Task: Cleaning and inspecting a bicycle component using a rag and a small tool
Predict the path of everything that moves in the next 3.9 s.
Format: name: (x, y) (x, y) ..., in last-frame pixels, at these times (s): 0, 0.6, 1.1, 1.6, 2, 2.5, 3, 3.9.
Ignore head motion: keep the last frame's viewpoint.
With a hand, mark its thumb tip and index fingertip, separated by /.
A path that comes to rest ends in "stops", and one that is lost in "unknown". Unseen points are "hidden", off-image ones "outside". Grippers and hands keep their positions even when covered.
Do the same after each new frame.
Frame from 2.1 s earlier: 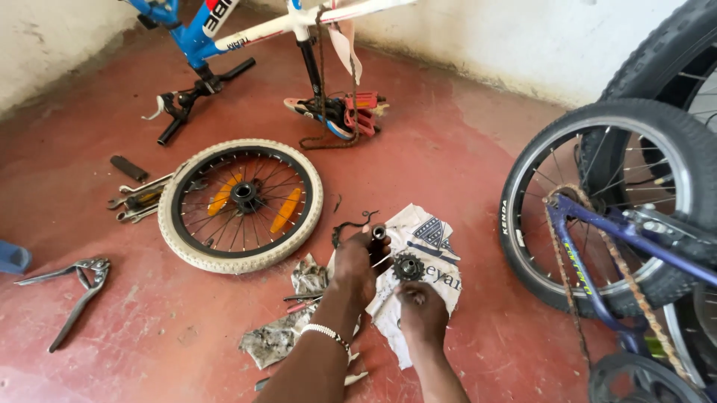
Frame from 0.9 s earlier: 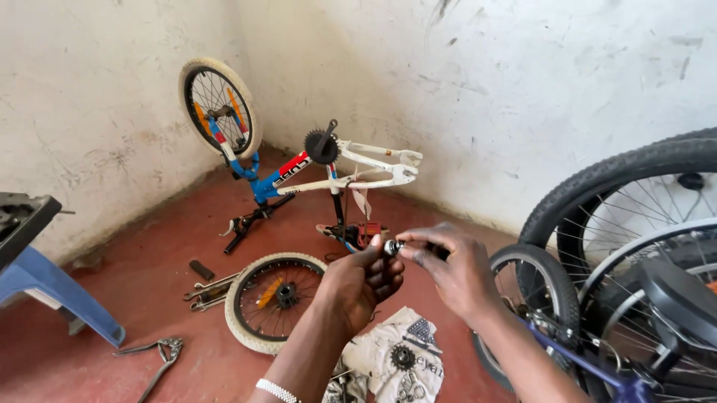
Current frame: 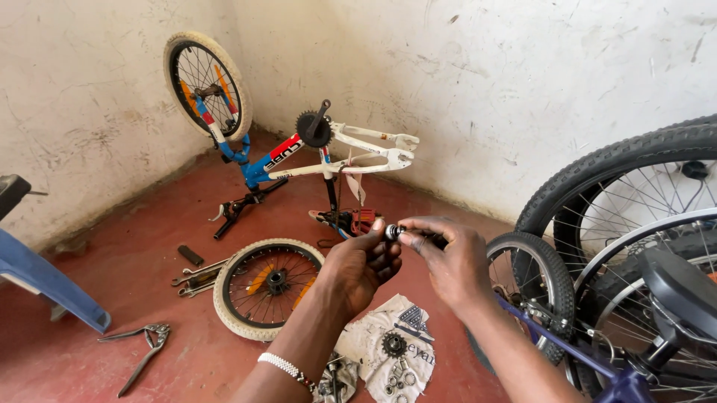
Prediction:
left hand: (381, 220)/(387, 235) (381, 221)/(387, 225) (382, 226)/(387, 217) (375, 226)/(384, 214) (379, 226)/(389, 216) (382, 225)/(389, 217) (382, 221)/(390, 222) (392, 230)/(387, 215)
right hand: (402, 239)/(407, 225) (404, 238)/(405, 228) (405, 235)/(407, 223) (402, 231)/(409, 218) (407, 238)/(408, 226) (405, 237)/(408, 224) (400, 245)/(406, 229) (417, 231)/(416, 216)

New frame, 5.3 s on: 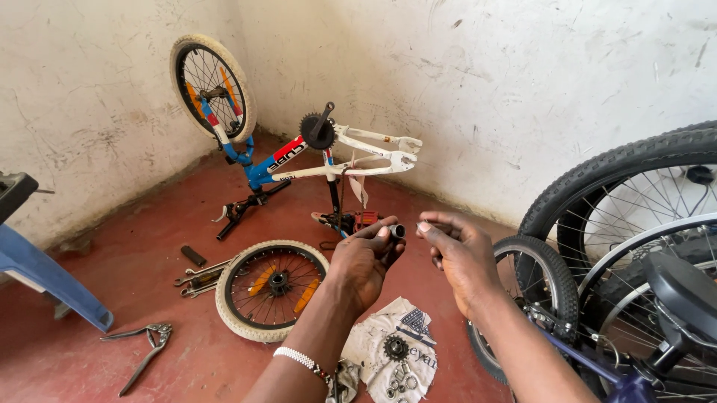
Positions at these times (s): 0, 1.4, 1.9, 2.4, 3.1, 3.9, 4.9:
hollow silver metal hub cone: (397, 232) hidden (391, 256) (393, 249) (392, 235) stops
small metal coil spring: (420, 229) hidden (415, 235) (420, 232) (399, 230) hidden (404, 236)
left hand: (384, 229)/(391, 219) (404, 234)/(404, 239) (411, 227)/(412, 236) (397, 235)/(404, 237) (388, 214)/(397, 226) (386, 221)/(386, 238) (383, 226)/(382, 233)
right hand: (422, 229)/(423, 217) (436, 239)/(439, 229) (419, 235)/(420, 228) (425, 234)/(423, 232) (404, 233)/(402, 228) (413, 238)/(410, 229) (407, 244)/(412, 230)

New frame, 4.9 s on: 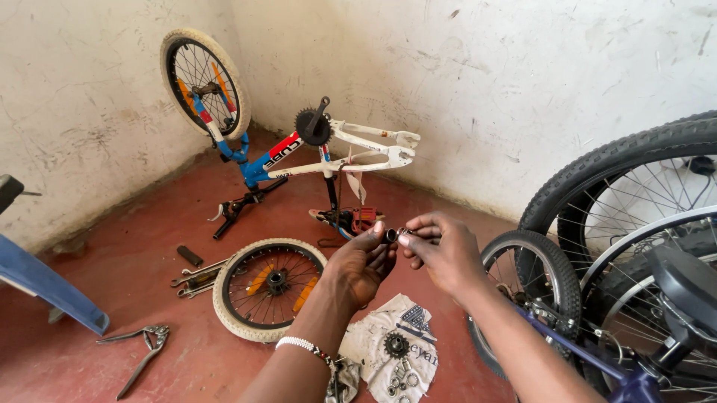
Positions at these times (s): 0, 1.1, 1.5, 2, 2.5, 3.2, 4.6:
left hand: (381, 223)/(380, 230) (384, 224)/(385, 231) (386, 222)/(381, 239) (393, 221)/(381, 238) (391, 225)/(382, 239) (384, 218)/(386, 232) (387, 228)/(385, 248)
right hand: (405, 241)/(410, 227) (405, 244)/(400, 234) (401, 249)/(393, 242) (395, 250)/(397, 242) (394, 247)/(397, 241) (409, 239)/(405, 225) (403, 251)/(401, 235)

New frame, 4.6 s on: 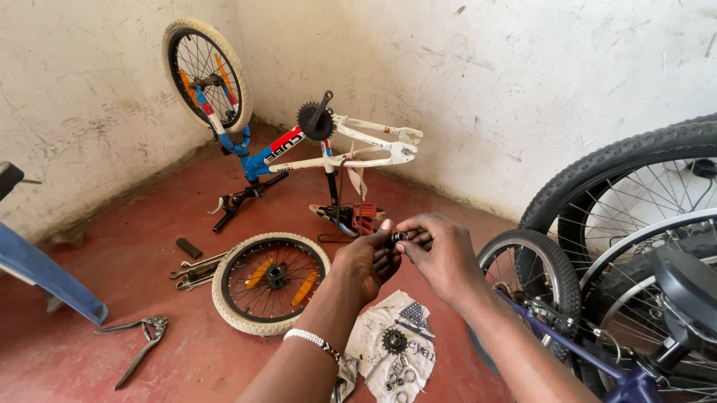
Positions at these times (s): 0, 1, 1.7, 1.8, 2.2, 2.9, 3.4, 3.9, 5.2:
hollow silver metal hub cone: (394, 237) (386, 238) (383, 240) (382, 241) (384, 241) (377, 243) (378, 244) (383, 242) (391, 236)
left hand: (390, 221)/(386, 241) (379, 221)/(382, 238) (377, 221)/(382, 238) (378, 223)/(382, 239) (377, 222)/(383, 236) (371, 216)/(378, 241) (370, 214)/(379, 242) (371, 217)/(392, 238) (382, 217)/(384, 235)
right hand: (405, 245)/(403, 229) (409, 231)/(406, 223) (410, 245)/(391, 236) (408, 248)/(388, 240) (407, 246)/(395, 240) (399, 255)/(383, 254) (398, 254)/(386, 256) (406, 241)/(401, 222) (406, 237)/(410, 220)

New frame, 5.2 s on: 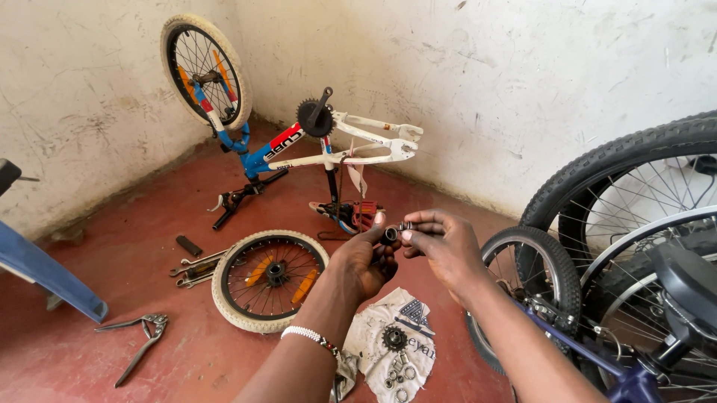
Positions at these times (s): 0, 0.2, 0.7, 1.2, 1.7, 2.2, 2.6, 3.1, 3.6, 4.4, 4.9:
hollow silver metal hub cone: (390, 235) (387, 234) (387, 235) (393, 233) (396, 230) (396, 230) (397, 235) (394, 239) (395, 237) (399, 231) (409, 223)
small metal coil spring: (406, 227) (410, 224) (412, 226) (400, 232) (404, 229) (405, 229) (403, 235) (400, 239) (402, 237) (407, 233) (411, 212)
left hand: (381, 216)/(383, 235) (381, 212)/(384, 235) (380, 214)/(383, 235) (389, 214)/(389, 234) (393, 215)/(390, 226) (393, 210)/(397, 234) (397, 217)/(394, 239) (394, 221)/(396, 241) (396, 218)/(397, 240) (391, 216)/(406, 228) (400, 216)/(401, 225)
right hand: (405, 236)/(409, 219) (409, 232)/(412, 217) (418, 225)/(412, 212) (404, 235)/(404, 224) (408, 240)/(408, 221) (408, 235)/(407, 227) (407, 238)/(406, 229) (405, 249)/(402, 238) (404, 241)/(402, 232) (408, 241)/(411, 228) (409, 235)/(425, 212)

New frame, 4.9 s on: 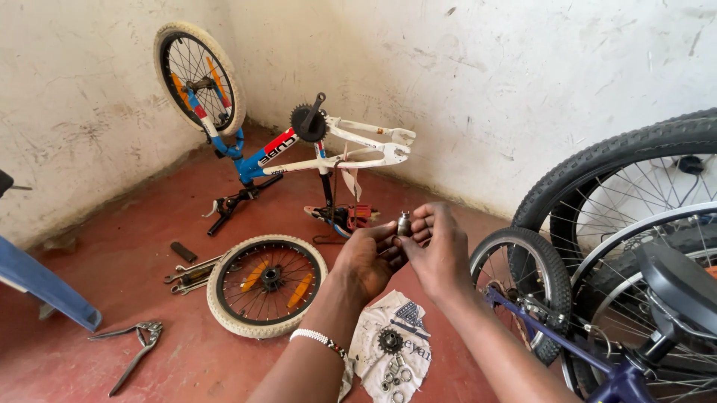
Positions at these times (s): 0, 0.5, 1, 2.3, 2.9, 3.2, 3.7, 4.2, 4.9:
hollow silver metal hub cone: (403, 226) (408, 230) (415, 231) hidden hidden (390, 222) (393, 214) (404, 216) (411, 212)
small metal coil spring: (404, 215) (412, 221) (423, 225) hidden hidden (397, 216) (396, 207) (408, 212) (416, 207)
small red-handled screwdriver: hidden hidden hidden hidden (406, 258) (417, 251) (423, 207) (411, 210) (415, 201)
left hand: (394, 220)/(395, 229) (401, 224)/(404, 229) (410, 220)/(411, 229) (366, 247)/(370, 250) (375, 236)/(387, 242) (375, 210)/(402, 216) (388, 217)/(400, 208) (404, 216)/(406, 210) (407, 208)/(416, 201)
right hand: (403, 238)/(419, 215) (403, 241)/(420, 219) (405, 230)/(427, 230) (401, 269)/(400, 269) (405, 241)/(408, 242) (450, 208)/(441, 219) (417, 219)/(411, 224) (405, 240)/(424, 234) (406, 233)/(431, 235)

